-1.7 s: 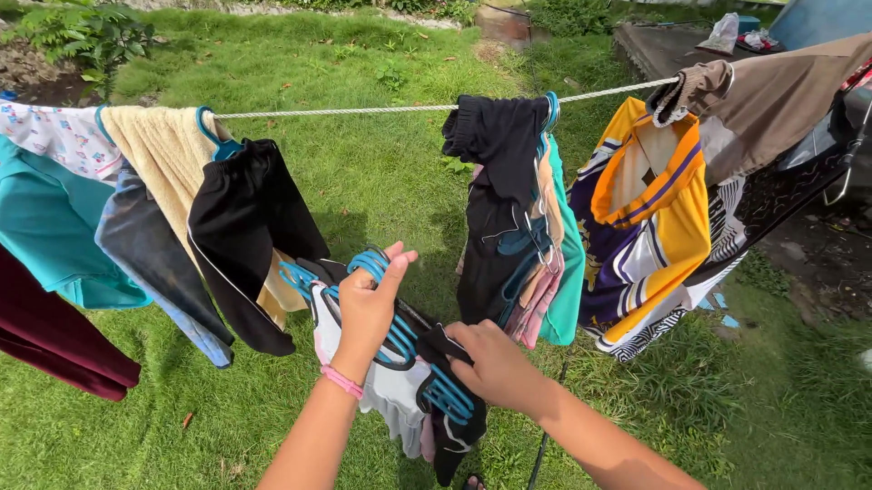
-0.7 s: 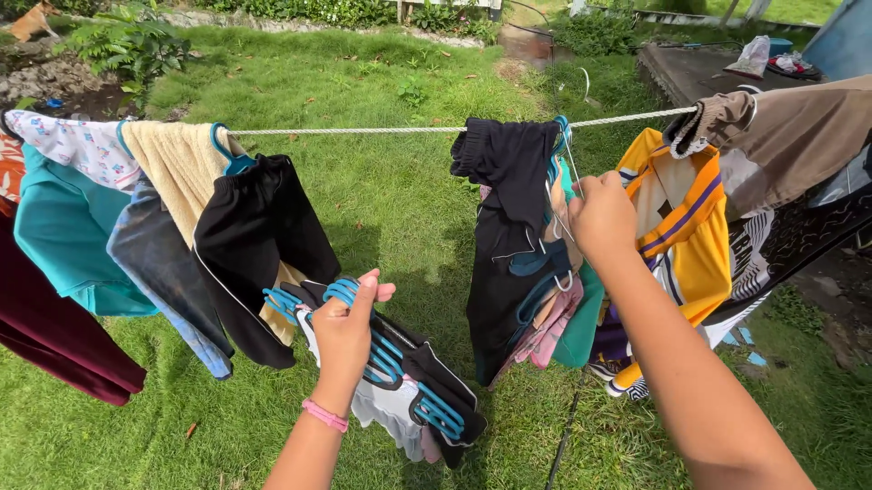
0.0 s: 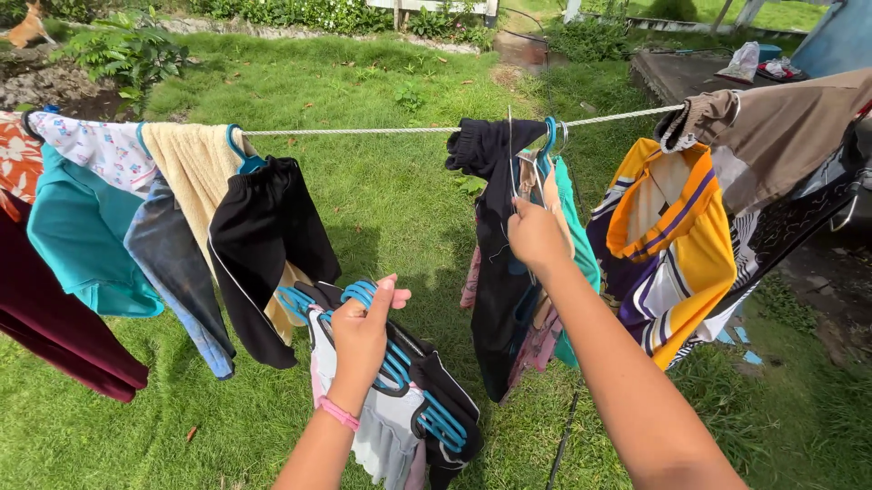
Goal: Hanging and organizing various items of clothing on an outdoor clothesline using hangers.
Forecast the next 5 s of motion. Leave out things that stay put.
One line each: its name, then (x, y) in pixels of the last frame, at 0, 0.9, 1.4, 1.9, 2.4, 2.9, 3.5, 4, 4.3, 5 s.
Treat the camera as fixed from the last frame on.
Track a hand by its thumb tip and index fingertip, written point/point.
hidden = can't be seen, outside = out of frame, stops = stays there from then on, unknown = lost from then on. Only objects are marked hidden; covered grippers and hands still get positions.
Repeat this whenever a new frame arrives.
bunch of clothes on blue hangers: (402, 388) (398, 397) (406, 388) (401, 388) (383, 420) (373, 454) outside outside outside (317, 409)
pink printed top on wire hanger: (538, 340) (538, 340) (538, 340) (519, 288) (549, 341) (549, 361) outside (386, 450) (330, 346) (373, 252)
mint green garment on wire hanger: (578, 252) (525, 259) (563, 258) (579, 228) stops
navy tank top on white hanger: (504, 299) (465, 366) stops
left hand: (387, 284)/(399, 292) (388, 301)/(401, 313) (392, 292)/(404, 303) (382, 297)/(394, 303) (367, 316)/(379, 327) (351, 337)/(366, 334) (326, 380)/(342, 372) (240, 416)/(256, 393) (211, 405)/(224, 384) (288, 333)/(294, 319)
right hand: (518, 214)/(514, 197) (528, 222)/(537, 228) (592, 213)/(593, 211) (533, 195)/(534, 205) (586, 228)/(578, 222) (567, 241)/(570, 256) (587, 371)/(592, 388) (447, 309)/(441, 292) (397, 210)/(395, 199) (444, 170)/(443, 151)

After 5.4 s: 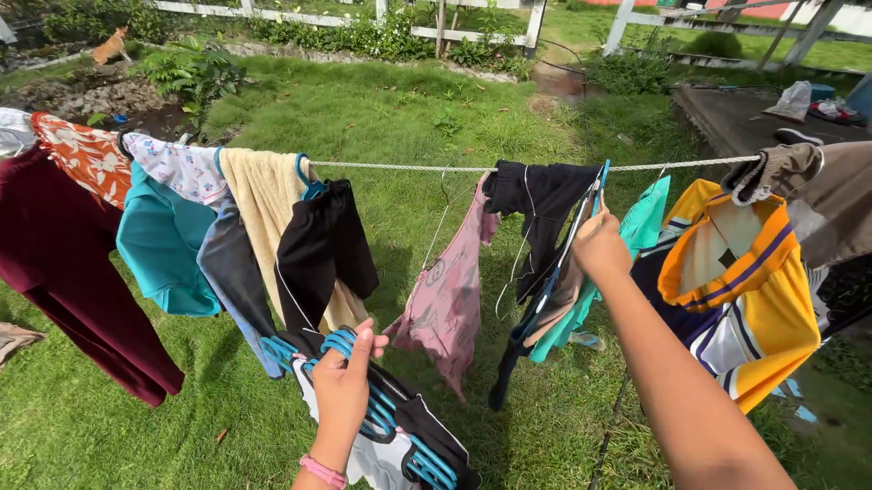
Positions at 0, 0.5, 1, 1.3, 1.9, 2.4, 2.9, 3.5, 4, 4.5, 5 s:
bunch of clothes on blue hangers: (384, 422) (395, 427) (388, 431) (388, 437) (387, 437) (427, 358) (444, 356) (392, 336) (412, 372) (421, 391) (416, 399)
mint green garment on wire hanger: (629, 245) (629, 245) (629, 245) (629, 245) (629, 245) (629, 245) (629, 245) (629, 245) (629, 245) (587, 295) (613, 285)
navy tank top on white hanger: (525, 333) (525, 333) (542, 332) (532, 361) (518, 392) (553, 366) (560, 359) (555, 397) (512, 333) (490, 299) (490, 299)
beige garment on blue hanger: (570, 279) (585, 273) (577, 256) stops
thin empty wire hanger: (515, 265) (515, 265) (515, 265) (515, 265) (515, 265) (459, 244) (450, 248) (445, 204) (458, 239) hidden hidden
left hand: (367, 336)/(374, 326) (378, 336)/(386, 330) (374, 342)/(378, 329) (374, 347)/(380, 337) (390, 338)/(384, 327) (418, 248)/(406, 251) (437, 262)/(441, 268) (409, 203)/(404, 205) (432, 282)/(427, 274) (438, 318)/(426, 295) (433, 320)/(419, 327)
right hand: (584, 229)/(612, 216) (602, 214)/(622, 199) (582, 207)/(586, 209) (563, 295)/(568, 296) (548, 292)/(537, 282) (573, 299)/(547, 282) (583, 299)/(557, 289) (572, 320)/(551, 315) (518, 218)/(518, 232) (600, 234)/(624, 219) (636, 216)/(634, 229)

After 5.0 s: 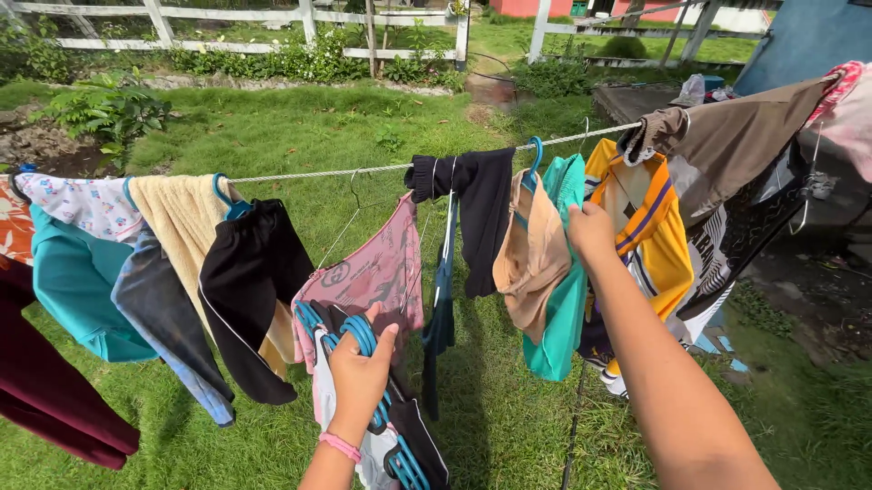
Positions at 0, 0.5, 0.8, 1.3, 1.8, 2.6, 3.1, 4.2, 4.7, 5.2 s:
bunch of clothes on blue hangers: (384, 411) (421, 469) outside (654, 441) (659, 310) (631, 432) outside outside outside hidden
mint green garment on wire hanger: (561, 272) (607, 382) outside outside (852, 196) outside hidden hidden hidden hidden
left hand: (393, 328)/(380, 338) (444, 372)/(430, 339) (537, 398)/(522, 353) (675, 350)/(650, 310) (691, 289)/(670, 257) (550, 347)/(536, 338) outside outside unknown
right hand: (572, 205)/(572, 218) (645, 314)/(656, 314) (787, 432)/(796, 425) outside outside (638, 369)/(615, 335) outside outside outside unknown

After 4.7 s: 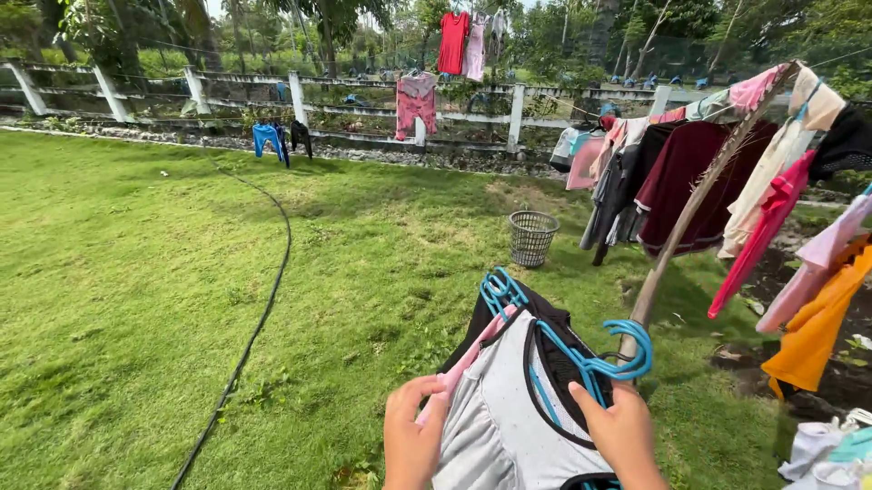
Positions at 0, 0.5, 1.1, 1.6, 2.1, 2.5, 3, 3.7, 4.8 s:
bunch of clothes on blue hangers: (518, 402) (469, 252) (414, 189) (406, 163) (431, 136) (460, 119) (513, 116) (563, 112) (571, 99)
left hand: (444, 400)/(442, 393) (450, 226)/(442, 214) (438, 154)/(438, 160) (415, 133)/(418, 134) (447, 121)/(449, 119) (471, 125)/(474, 119) (510, 122)/(512, 120) (558, 115)/(560, 114) (582, 129)/(584, 130)
right hand: (573, 387)/(594, 374) (480, 230)/(492, 226) (430, 188)/(436, 181) (413, 159)/(422, 151) (443, 140)/(449, 134) (478, 137)/(483, 136) (531, 133)/(537, 133) (587, 131)/(595, 131) (574, 142)/(578, 140)

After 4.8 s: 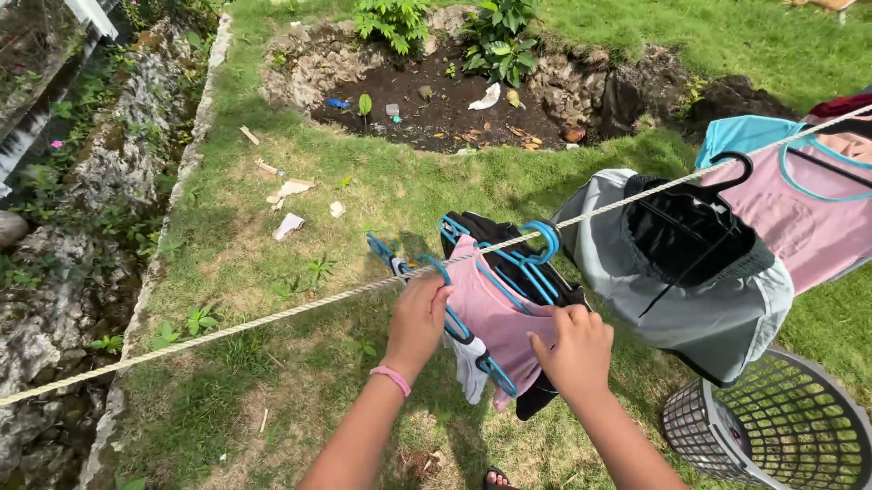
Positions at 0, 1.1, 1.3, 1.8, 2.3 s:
bunch of clothes on blue hangers: (504, 306) (235, 461) stops
white black-trimmed dress on blue hanger: (461, 347) outside outside outside outside
small pink shirt on blue hanger: (501, 320) (295, 415) (197, 462) outside outside
left hand: (449, 291)/(445, 282) outside outside outside (92, 427)/(18, 421)
right hand: (531, 336)/(544, 313) (328, 378)/(322, 346) (268, 387)/(251, 361) (146, 437)/(125, 424) (243, 370)/(251, 351)

